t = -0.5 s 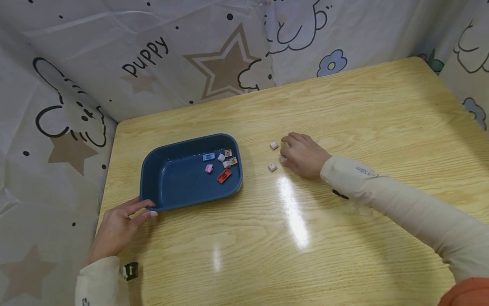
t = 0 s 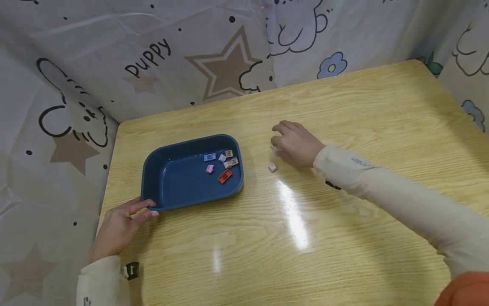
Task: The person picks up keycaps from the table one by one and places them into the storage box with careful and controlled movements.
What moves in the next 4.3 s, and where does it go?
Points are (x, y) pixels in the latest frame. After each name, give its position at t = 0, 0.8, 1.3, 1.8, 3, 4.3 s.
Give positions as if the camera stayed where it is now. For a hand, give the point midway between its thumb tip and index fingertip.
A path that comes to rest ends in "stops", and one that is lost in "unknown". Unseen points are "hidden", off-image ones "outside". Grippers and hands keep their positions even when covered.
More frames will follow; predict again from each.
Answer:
pale pink keycap: (276, 150) (239, 165) (214, 176) stops
right hand: (269, 150) (209, 158) (210, 160) (234, 145) (264, 144) (266, 145)

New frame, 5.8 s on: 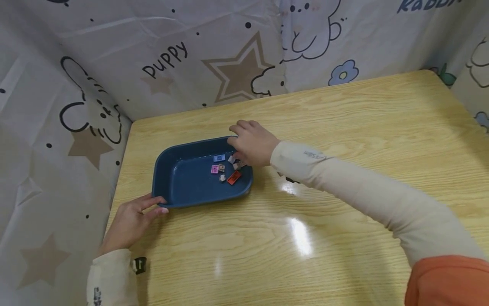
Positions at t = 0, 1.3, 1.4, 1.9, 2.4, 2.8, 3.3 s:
pale pink keycap: (282, 171) (282, 171) (282, 171) (280, 170) (281, 171) (276, 167) (240, 154)
right hand: (228, 151) (269, 148) (270, 151) (273, 167) (275, 170) (270, 165) (237, 153)

